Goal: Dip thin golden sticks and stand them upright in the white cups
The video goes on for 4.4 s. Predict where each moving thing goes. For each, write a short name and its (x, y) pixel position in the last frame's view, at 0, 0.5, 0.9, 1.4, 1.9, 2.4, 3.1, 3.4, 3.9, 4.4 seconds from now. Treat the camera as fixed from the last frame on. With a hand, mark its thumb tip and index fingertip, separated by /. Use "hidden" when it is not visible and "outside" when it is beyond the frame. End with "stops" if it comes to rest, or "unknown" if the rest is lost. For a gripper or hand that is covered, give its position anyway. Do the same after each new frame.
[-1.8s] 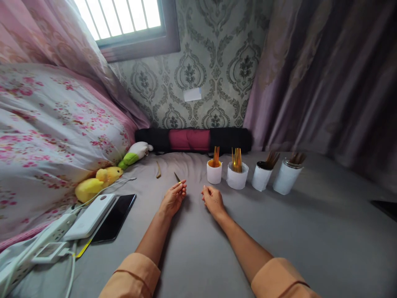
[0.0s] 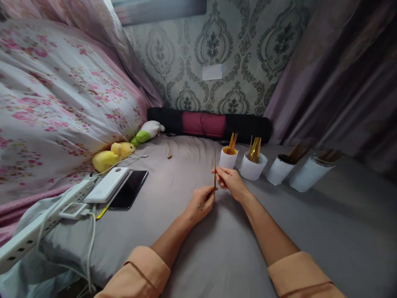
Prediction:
thin golden stick: (215, 168) (215, 167) (217, 168) (219, 165) (220, 166) (223, 170) (229, 171) (229, 172) (237, 163) (251, 136)
left hand: (215, 194)/(221, 195) (215, 195)/(222, 195) (219, 194)/(221, 192) (213, 190)/(216, 186) (212, 190)/(214, 185) (215, 192)/(217, 189) (217, 193)/(218, 190) (217, 192)/(218, 189) (214, 184)/(218, 186) (210, 181)/(213, 181)
right hand: (217, 167)/(212, 173) (214, 171)/(213, 174) (215, 170)/(213, 174) (217, 169)/(214, 172) (217, 170)/(214, 171) (226, 161)/(223, 164) (239, 146)/(239, 151) (241, 148)/(242, 154) (251, 136)/(251, 144) (273, 110)/(269, 119)

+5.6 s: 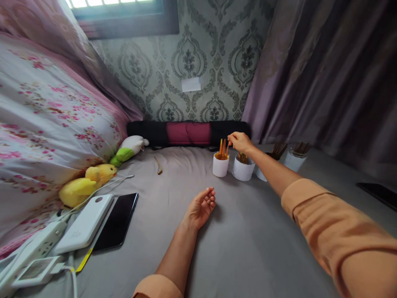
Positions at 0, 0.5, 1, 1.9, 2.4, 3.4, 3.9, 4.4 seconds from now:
left hand: (210, 189)/(212, 189) (210, 189)/(212, 189) (210, 189)/(212, 189) (209, 190)/(211, 189) (208, 190)/(209, 188) (192, 179)/(191, 178) (174, 172)/(172, 172) (164, 172)/(162, 171)
right hand: (229, 137)/(228, 141) (228, 139)/(227, 142) (231, 140)/(229, 143) (236, 149)/(234, 157) (220, 174)/(217, 182) (218, 178)/(215, 186) stops

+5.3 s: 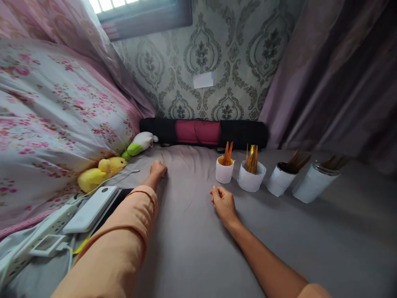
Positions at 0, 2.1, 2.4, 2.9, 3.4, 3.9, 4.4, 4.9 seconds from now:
thin golden stick: (164, 162) (165, 163) (167, 164) (170, 167) (176, 172) (183, 179) (190, 183) (196, 184)
left hand: (166, 169)/(164, 168) (167, 165)/(167, 166) (170, 166)/(171, 166) (174, 171)/(175, 169) (182, 177)/(183, 176) (191, 187)/(192, 184) (199, 199)/(201, 195) (199, 207)/(204, 203)

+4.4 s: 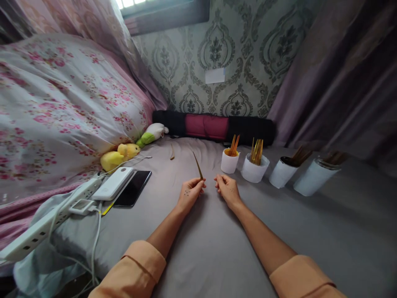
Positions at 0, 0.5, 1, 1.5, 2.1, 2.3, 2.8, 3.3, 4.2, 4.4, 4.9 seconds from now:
thin golden stick: (198, 167) (204, 169) (213, 168) (217, 172) (217, 173) (218, 173) (219, 172) (222, 170) (225, 175) stops
left hand: (206, 181)/(207, 180) (206, 188)/(210, 186) (206, 192)/(212, 191) (207, 195)/(212, 193) (209, 195)/(215, 194) (210, 195)/(215, 192) stops
right hand: (217, 174)/(214, 180) (216, 174)/(214, 179) (218, 171)/(214, 176) (217, 172)/(214, 176) (215, 174)/(214, 177) (216, 173)/(214, 176) (217, 172)/(215, 175) (219, 172)/(217, 174) (239, 154)/(236, 158) (244, 152)/(241, 156) (241, 154)/(241, 158)

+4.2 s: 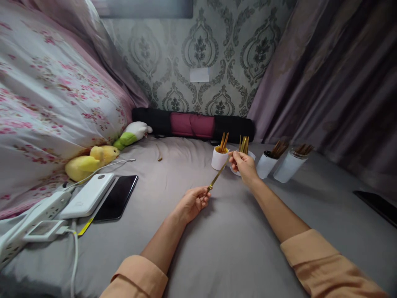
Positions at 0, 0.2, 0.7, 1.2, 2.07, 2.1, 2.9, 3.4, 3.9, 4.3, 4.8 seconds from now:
thin golden stick: (220, 171) (221, 172) (221, 172) (225, 166) (242, 136) (241, 136) (233, 139) (229, 143) stops
left hand: (209, 191)/(211, 188) (209, 190)/(211, 189) (210, 190)/(210, 187) (206, 184)/(208, 185) (200, 178)/(202, 177) stops
right hand: (234, 151)/(229, 155) (237, 148)/(234, 152) (235, 150)/(234, 154) (241, 145)/(240, 151) (262, 114)/(259, 121) (261, 114)/(258, 121) (239, 122)/(237, 126) (232, 133)/(229, 135) (231, 137)/(228, 139) (231, 138)/(228, 140) (234, 139)/(231, 140)

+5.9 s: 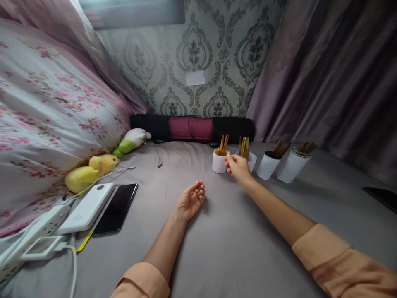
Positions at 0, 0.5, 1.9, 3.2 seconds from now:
right hand: (227, 154)/(225, 161) (217, 171)/(214, 178) (217, 174)/(214, 180) (218, 174)/(215, 181)

